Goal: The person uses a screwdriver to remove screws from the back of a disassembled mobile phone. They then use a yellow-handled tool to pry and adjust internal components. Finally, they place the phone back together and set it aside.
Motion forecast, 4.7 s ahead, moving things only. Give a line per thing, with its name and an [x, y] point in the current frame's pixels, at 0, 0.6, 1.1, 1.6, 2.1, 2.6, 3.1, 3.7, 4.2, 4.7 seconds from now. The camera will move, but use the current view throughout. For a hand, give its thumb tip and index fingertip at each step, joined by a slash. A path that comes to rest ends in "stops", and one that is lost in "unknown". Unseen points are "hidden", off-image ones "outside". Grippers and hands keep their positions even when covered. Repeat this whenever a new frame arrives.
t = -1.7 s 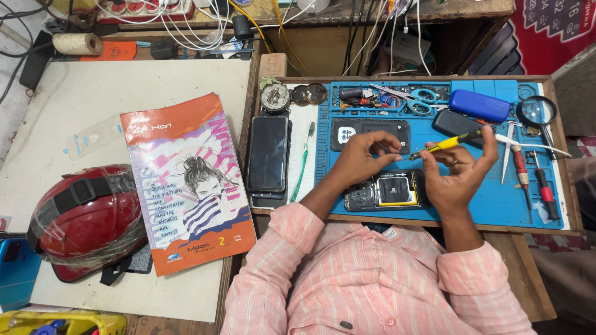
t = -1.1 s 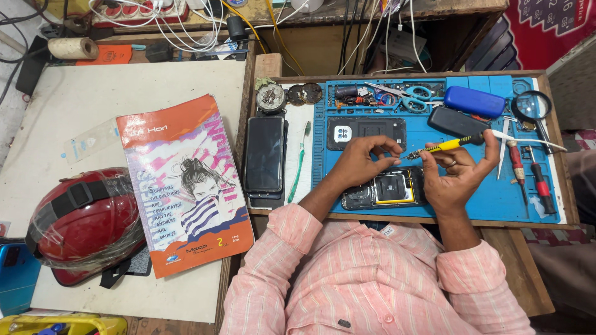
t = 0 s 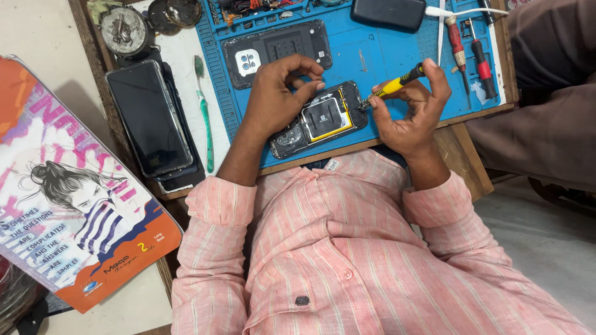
yellow and black screwdriver: [392, 87] [373, 93] [369, 95] [395, 85] [422, 64] [411, 75] [415, 70] [413, 70] stops
left hand: [320, 86]/[318, 71] [321, 86]/[318, 73] [321, 89]/[318, 76] [320, 89]/[318, 75] [342, 101]/[342, 86] [349, 100]/[350, 95] [356, 102]/[359, 89] [271, 59]/[272, 49] [328, 90]/[328, 68] [344, 99]/[344, 78]
right hand: [374, 94]/[429, 60] [361, 102]/[389, 77] [363, 105]/[385, 79] [394, 88]/[428, 65] [422, 66]/[470, 42] [412, 74]/[459, 54] [418, 75]/[462, 56] [411, 72]/[452, 57] stops

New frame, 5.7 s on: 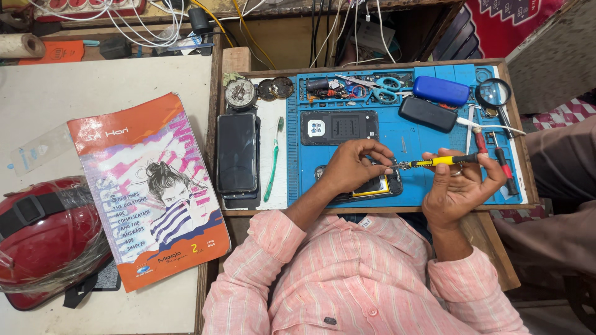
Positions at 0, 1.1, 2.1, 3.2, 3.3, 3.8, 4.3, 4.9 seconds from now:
yellow and black screwdriver: [441, 161] [442, 158] [438, 171] [424, 172] [419, 175] [412, 173] [419, 167] [426, 159]
left hand: [387, 172]/[389, 157] [393, 172]/[394, 159] [374, 145]/[371, 134] [376, 148]/[374, 140] [374, 147]/[372, 139] [373, 152]/[371, 143] [371, 152]/[369, 143] [367, 146]/[365, 138]
right hand: [443, 161]/[476, 159] [427, 160]/[475, 153] [424, 174]/[468, 162] [414, 183]/[445, 166] [413, 178]/[436, 162] [407, 179]/[429, 167] [409, 171]/[437, 161] [412, 169]/[443, 154]

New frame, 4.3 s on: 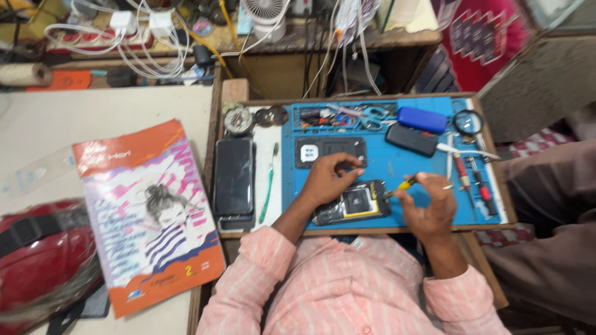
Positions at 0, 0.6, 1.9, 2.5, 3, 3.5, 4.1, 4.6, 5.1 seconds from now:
yellow and black screwdriver: [404, 186] [409, 178] [401, 187] [399, 185] [395, 187] [392, 189] [405, 192] [408, 191] [410, 191]
left hand: [361, 173]/[359, 165] [358, 169]/[356, 161] [358, 175]/[356, 166] [358, 174]/[356, 165] [358, 177]/[357, 167] [358, 177]/[357, 167] [331, 162]/[328, 155] [324, 164]/[321, 158] [324, 169]/[321, 160]
right hand: [397, 190]/[420, 180] [398, 188]/[424, 173] [394, 189]/[418, 178] [395, 187]/[416, 174] [395, 188]/[411, 175] [388, 192]/[406, 178] [402, 195]/[418, 183] [401, 198]/[424, 183] [400, 199]/[423, 182]

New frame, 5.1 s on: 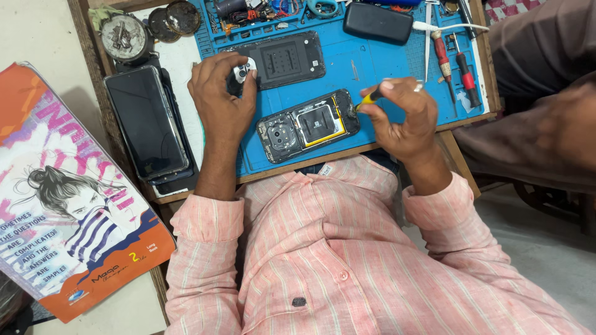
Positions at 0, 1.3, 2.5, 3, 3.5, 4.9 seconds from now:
yellow and black screwdriver: [369, 99] [384, 99] [379, 100] [377, 101] [380, 103] hidden
dark blue Nokia back cover: [277, 61] [277, 61] [277, 61] [277, 61] [277, 61] [273, 74]
left hand: [252, 76]/[244, 63] [257, 87]/[246, 69] [255, 87]/[244, 70] [255, 86]/[243, 66] [255, 86]/[243, 67] [233, 77]/[227, 49]
right hand: [357, 110]/[387, 84] [373, 106]/[413, 81] [354, 116]/[395, 87] [357, 115]/[396, 84] [372, 113]/[408, 91] [308, 96]/[303, 57]

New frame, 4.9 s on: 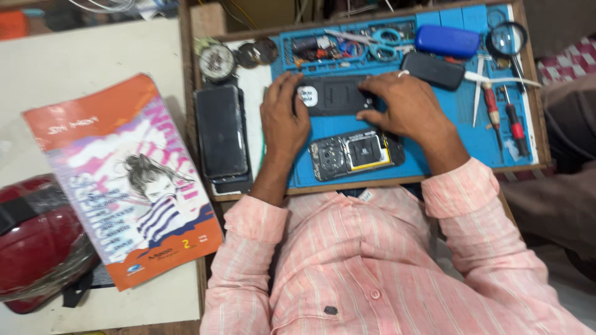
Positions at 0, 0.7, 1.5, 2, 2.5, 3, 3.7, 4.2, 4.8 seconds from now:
dark blue Nokia back cover: [335, 96] [354, 94] [361, 136] [355, 153] [354, 157] [350, 158] [351, 151] [355, 148] [363, 152]
black smartphone in clear case: [221, 132] [221, 132] [221, 132] [221, 132] [221, 132] [221, 132] [221, 132] [224, 143] [306, 133]
left hand: [298, 96]/[298, 73] [329, 109]/[321, 101] [329, 122]/[329, 122] [319, 191]/[312, 135] [320, 191]/[312, 133] [292, 193]/[293, 182] [292, 207]/[292, 195] [246, 157]/[195, 113] [326, 158]/[288, 92]
right hand: [360, 119]/[361, 86] [386, 63]/[388, 52] [379, 168]/[380, 111] [379, 178]/[367, 127] [384, 179]/[365, 135] [380, 178]/[365, 145] [374, 168]/[365, 137] [370, 169]/[366, 133] [369, 172]/[365, 134]

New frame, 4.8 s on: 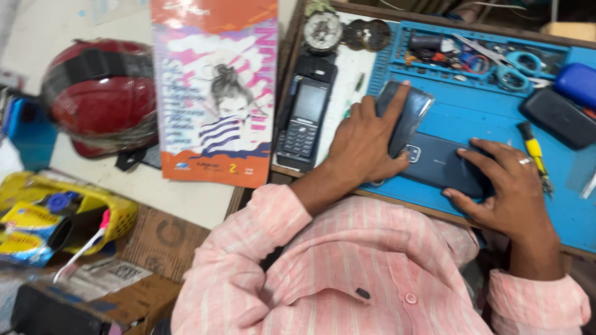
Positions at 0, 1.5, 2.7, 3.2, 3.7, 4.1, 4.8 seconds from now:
orange illustrated notebook: [214, 84] [49, 206] [280, 138] stops
red helmet with phone mount: [102, 96] [102, 96] hidden [173, 83] [184, 53] [170, 65] [206, 82]
left hand: [409, 158]/[406, 76] [92, 94]/[90, 91] [205, 95]/[204, 70] [180, 118]/[197, 99] [182, 93]/[196, 81] [178, 106]/[184, 98] [324, 138]/[342, 86]
right hand: [446, 191]/[462, 151] [455, 193]/[473, 155] [459, 201]/[477, 160] stops

